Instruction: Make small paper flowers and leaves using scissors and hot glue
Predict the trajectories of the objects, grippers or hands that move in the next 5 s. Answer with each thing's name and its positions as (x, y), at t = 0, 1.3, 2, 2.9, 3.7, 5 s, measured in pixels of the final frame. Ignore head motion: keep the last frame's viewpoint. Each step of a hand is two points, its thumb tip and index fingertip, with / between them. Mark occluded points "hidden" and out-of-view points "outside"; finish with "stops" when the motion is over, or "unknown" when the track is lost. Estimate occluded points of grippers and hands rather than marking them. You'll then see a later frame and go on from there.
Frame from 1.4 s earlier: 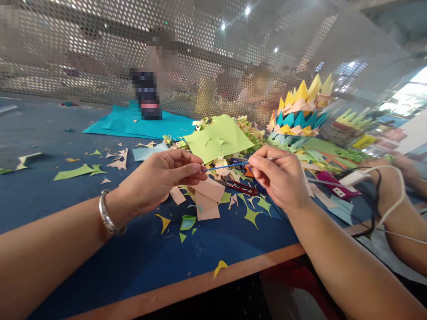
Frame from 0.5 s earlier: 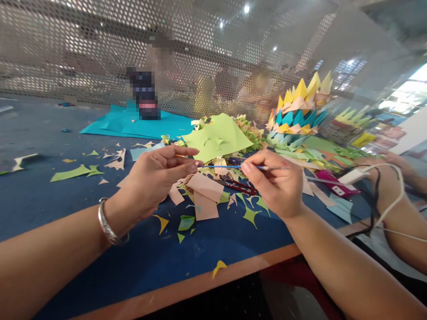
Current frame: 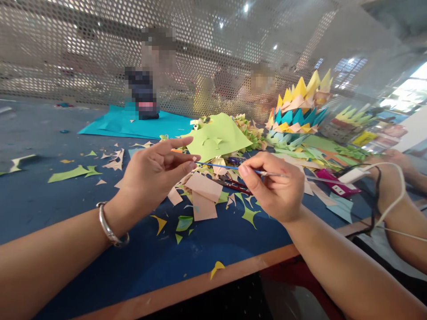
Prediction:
thin blue stick: (230, 167) (235, 176) (237, 178) (228, 179) hidden hidden
small green paper flower: (184, 223) (184, 223) (184, 223) (184, 223) (184, 223) (185, 209)
left hand: (198, 163)/(192, 141) (202, 176)/(206, 164) (205, 172)/(202, 159) (194, 169)/(198, 169) (195, 183)/(206, 181) (180, 207)/(188, 213)
right hand: (241, 169)/(243, 182) (237, 173)/(240, 186) (236, 175)/(238, 188) (228, 183)/(231, 184) (219, 179)/(219, 179) (211, 177)/(217, 183)

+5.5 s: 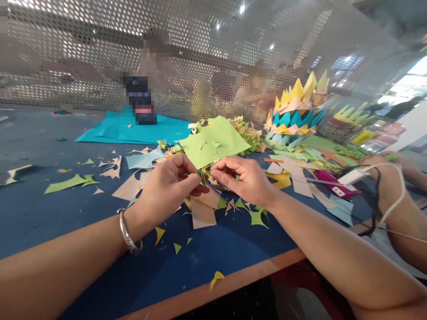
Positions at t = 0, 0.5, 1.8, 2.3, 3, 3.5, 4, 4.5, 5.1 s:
small green paper flower: (202, 178) (203, 181) (206, 183) (204, 179) (209, 181) (213, 183) (215, 183) (211, 185) (209, 186)
left hand: (203, 180)/(194, 177) (201, 184)/(192, 181) (202, 187)/(197, 187) (205, 183)/(197, 182) (207, 185)/(203, 185) (211, 192)/(208, 183) (210, 192)/(210, 184) (209, 189)/(206, 189) (207, 188)/(203, 185)
right hand: (210, 176)/(213, 182) (203, 189)/(205, 185) (208, 188)/(205, 185) (206, 184)/(203, 182) (213, 184)/(206, 184) (218, 187)/(212, 187) (218, 188)/(213, 187) (216, 188)/(212, 189) (214, 187)/(209, 188)

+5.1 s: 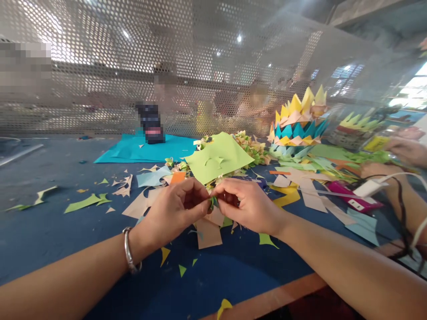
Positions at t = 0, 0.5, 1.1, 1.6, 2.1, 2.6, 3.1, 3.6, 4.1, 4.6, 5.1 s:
small green paper flower: (213, 202) (212, 200) (214, 200) (211, 203) (211, 207) (209, 224) (210, 220) (217, 195) stops
left hand: (211, 205)/(207, 202) (209, 203)/(206, 203) (210, 203)/(210, 204) (210, 206)/(208, 202) (210, 204)/(206, 202) (211, 215)/(210, 215) (215, 206)/(210, 207) (204, 199)/(206, 204) (202, 200)/(208, 203) stops
right hand: (218, 203)/(213, 204) (216, 202)/(214, 206) (218, 203)/(216, 206) (218, 206)/(217, 207) (219, 211)/(215, 211) (217, 226)/(209, 221) (218, 225)/(212, 220) (220, 202)/(219, 196) stops

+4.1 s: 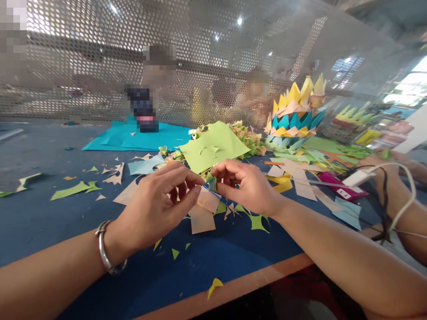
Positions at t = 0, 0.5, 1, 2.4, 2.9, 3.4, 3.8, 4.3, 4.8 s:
small green paper flower: (210, 181) (210, 181) (210, 183) (206, 187) (206, 190) (204, 187) stops
left hand: (195, 187)/(201, 190) (195, 187)/(201, 187) (195, 186)/(203, 189) (199, 193)/(202, 198) (201, 194)/(199, 197) (198, 192)/(201, 196) stops
right hand: (214, 187)/(214, 183) (213, 188)/(213, 183) (213, 188)/(213, 183) (209, 193)/(210, 193) stops

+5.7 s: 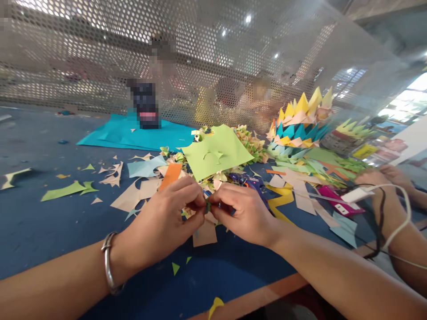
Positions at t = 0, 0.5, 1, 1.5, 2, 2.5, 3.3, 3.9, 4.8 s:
small green paper flower: (207, 206) (208, 200) (199, 181) (206, 188) (205, 187) (205, 186) (214, 194) (215, 199) (215, 200)
blue hot glue gun: (251, 184) (251, 184) (251, 184) (255, 185) (270, 179) (298, 175) (273, 192) (269, 199) (268, 201)
left hand: (198, 205)/(200, 216) (197, 200)/(200, 209) (194, 183)/(193, 186) (198, 189)/(199, 193) (197, 189)/(199, 194) (197, 194)/(196, 199) (207, 199)/(205, 205) (208, 202)/(207, 210) (207, 204)/(208, 212)
right hand: (213, 204)/(211, 213) (213, 199)/(208, 205) (244, 194)/(244, 197) (255, 198)/(263, 202) (273, 185)/(274, 189) (307, 190)/(290, 189) (264, 212)/(267, 220) (258, 218)/(272, 231) (257, 218)/(266, 230)

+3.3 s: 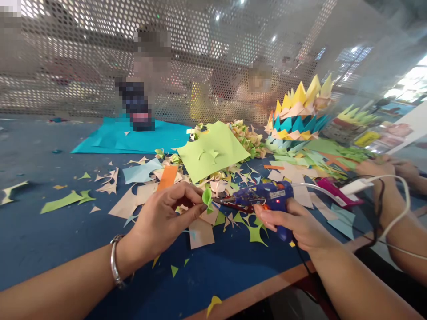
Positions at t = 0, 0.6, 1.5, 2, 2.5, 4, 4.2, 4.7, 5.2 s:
small green paper flower: (207, 198) (209, 203) (209, 204) (209, 205) (196, 190) (192, 186) (190, 184) (194, 185) (195, 185)
blue hot glue gun: (264, 196) (261, 204) (261, 205) (260, 206) (258, 199) hidden hidden (248, 185) (248, 185)
left hand: (201, 204)/(200, 210) (202, 206)/(201, 216) (201, 209)/(202, 217) (201, 209)/(202, 218) (194, 195)/(189, 193) (189, 190)/(185, 189) (187, 188)/(183, 187) (189, 189)/(186, 189) (190, 189)/(187, 187)
right hand: (258, 214)/(262, 220) (252, 219)/(267, 231) (251, 220)/(261, 230) (251, 220)/(266, 233) (251, 211)/(260, 219) (226, 189)/(230, 193) (216, 194)/(219, 197) (222, 201)/(223, 204) (207, 214)/(203, 215)

